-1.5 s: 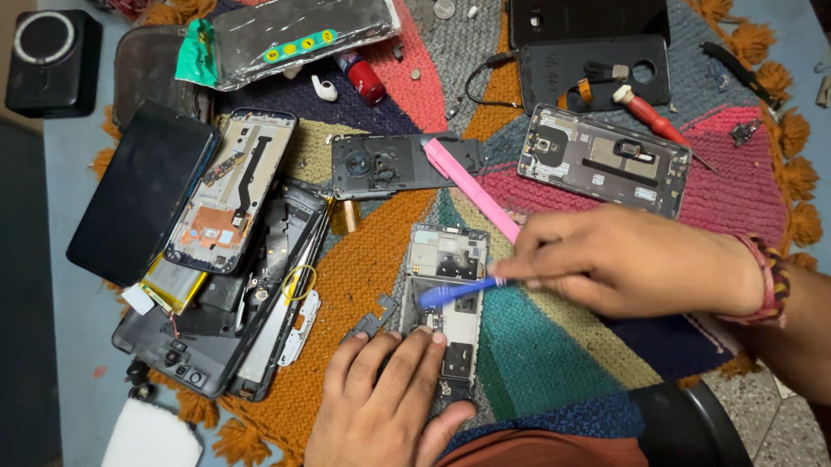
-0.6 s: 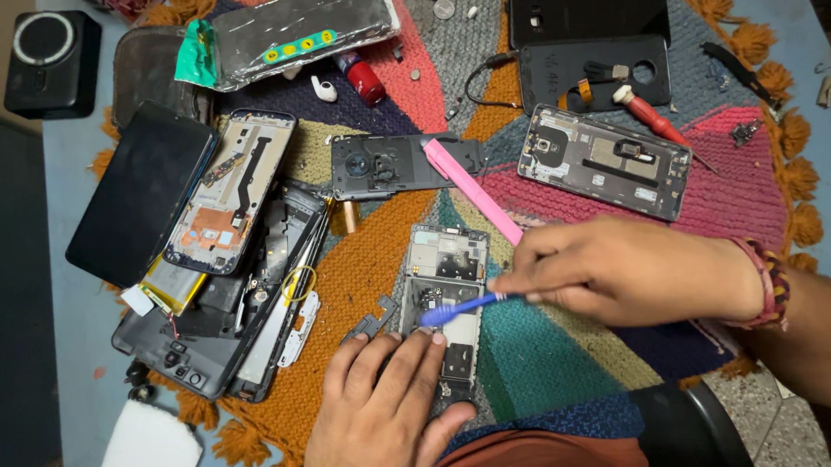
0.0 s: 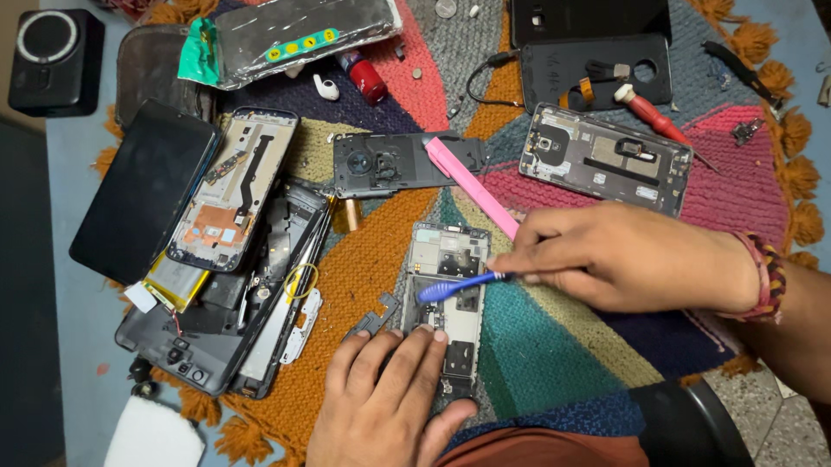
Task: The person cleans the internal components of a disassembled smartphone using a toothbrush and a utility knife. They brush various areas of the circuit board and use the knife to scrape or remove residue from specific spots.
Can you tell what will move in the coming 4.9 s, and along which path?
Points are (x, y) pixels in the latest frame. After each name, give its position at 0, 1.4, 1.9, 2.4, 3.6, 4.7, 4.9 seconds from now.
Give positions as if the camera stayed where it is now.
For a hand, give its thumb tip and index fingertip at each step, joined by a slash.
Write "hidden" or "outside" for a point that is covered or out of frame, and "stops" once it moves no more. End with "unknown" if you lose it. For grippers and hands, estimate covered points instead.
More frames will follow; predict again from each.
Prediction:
blue and pink toothbrush: (491, 278) (459, 321) (472, 320) (477, 301) (467, 288) (470, 300) (471, 298)
small dark circuit board: (432, 315) (437, 314) (453, 318) (450, 301) hidden hidden hidden
right hand: (547, 280)/(499, 272) (492, 319)/(446, 300) (485, 318)/(454, 300) (484, 323)/(466, 291) (524, 298)/(472, 285) (527, 311)/(478, 298) (524, 309)/(476, 297)

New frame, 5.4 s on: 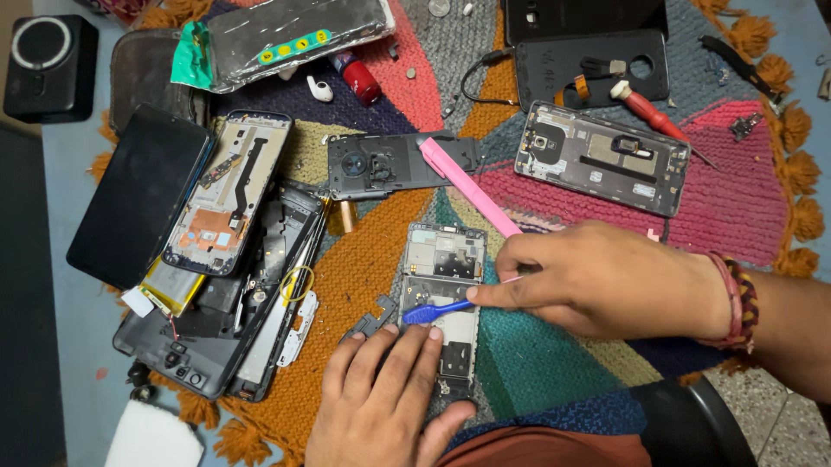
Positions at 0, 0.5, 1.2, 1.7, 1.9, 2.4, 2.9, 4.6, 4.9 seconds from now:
blue and pink toothbrush: (467, 304) (469, 291) (471, 292) (472, 295) (472, 287) (472, 293) stops

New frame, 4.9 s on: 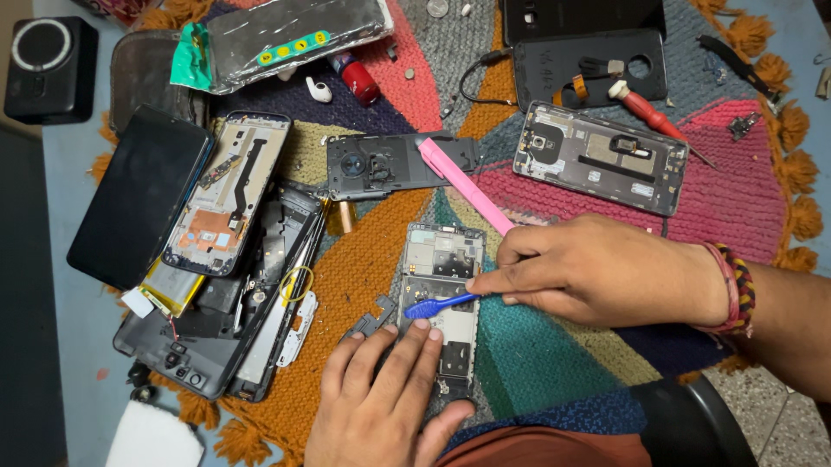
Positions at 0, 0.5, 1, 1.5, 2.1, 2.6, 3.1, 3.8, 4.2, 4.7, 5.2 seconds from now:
blue and pink toothbrush: (473, 297) (473, 297) (474, 296) (473, 300) (473, 301) (474, 299) (474, 304) (475, 295) (474, 304) (475, 289) (468, 328)
right hand: (515, 307)/(477, 293) (518, 308)/(475, 291) (517, 309)/(477, 294) (522, 308)/(479, 294) (521, 308)/(476, 297) (523, 309)/(476, 295) (522, 311)/(477, 297) (523, 304)/(476, 293) (530, 310)/(476, 297) (516, 303)/(478, 283) (493, 328)/(460, 311)

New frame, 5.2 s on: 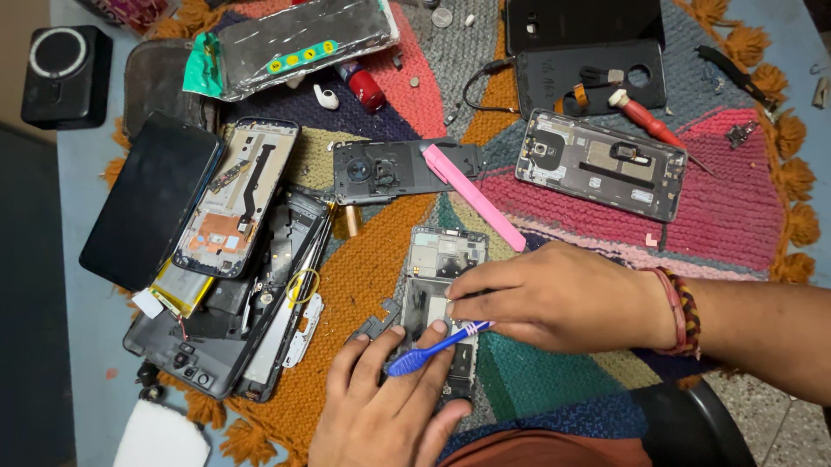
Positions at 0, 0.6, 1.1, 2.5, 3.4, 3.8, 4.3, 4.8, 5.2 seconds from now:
blue and pink toothbrush: (470, 330) (466, 323) (466, 299) (476, 283) (483, 284) stops
small dark circuit board: (435, 319) (455, 319) (450, 322) (425, 310) (422, 305) stops
left hand: (462, 409)/(445, 348) (464, 412)/(446, 349) (468, 414)/(438, 342) (474, 416)/(431, 329) stops
right hand: (495, 330)/(462, 312) (488, 329)/(460, 303) (473, 317)/(452, 280) (526, 296)/(479, 281) (531, 295)/(485, 285) (530, 300)/(488, 287) stops

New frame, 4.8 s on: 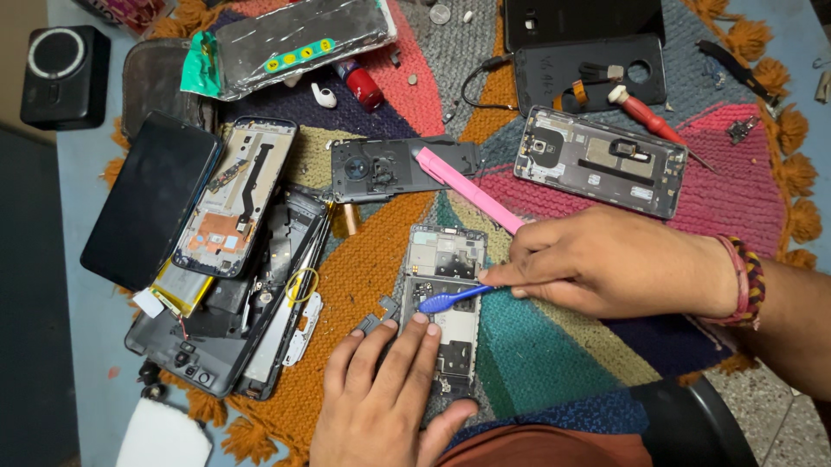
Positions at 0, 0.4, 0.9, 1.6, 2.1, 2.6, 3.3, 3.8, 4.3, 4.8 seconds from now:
blue and pink toothbrush: (486, 288) (487, 285) (487, 284) (487, 288) (489, 278) (491, 285) (500, 200) (514, 173) (522, 194) (517, 183)
right hand: (527, 300)/(485, 284) (527, 297)/(485, 281) (527, 297)/(484, 281) (533, 301)/(486, 287) (531, 298)/(486, 283) (534, 298)/(493, 283) (526, 221)/(497, 192) (532, 193)/(523, 163) (509, 247)/(498, 196) (540, 212)/(511, 184)

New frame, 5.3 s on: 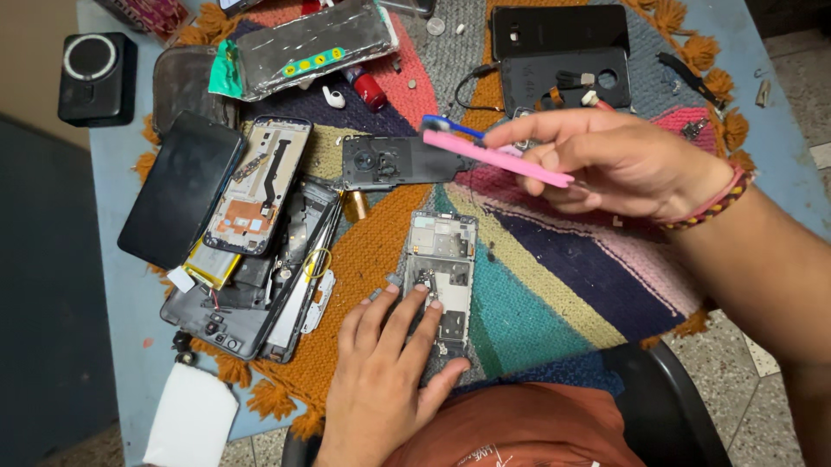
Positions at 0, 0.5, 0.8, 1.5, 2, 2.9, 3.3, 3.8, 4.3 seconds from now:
pink utility knife: (499, 160) (614, 217) (558, 317) (541, 317) (547, 310) (545, 311) (546, 310) (569, 279) (522, 250)
right hand: (552, 165)/(494, 147) (538, 254)/(546, 234) (494, 322)/(502, 311) (482, 323)/(488, 311) (485, 317)/(490, 307) (483, 320)/(489, 307) (483, 320)/(487, 309) (524, 277)/(522, 301) (528, 269)/(529, 237)

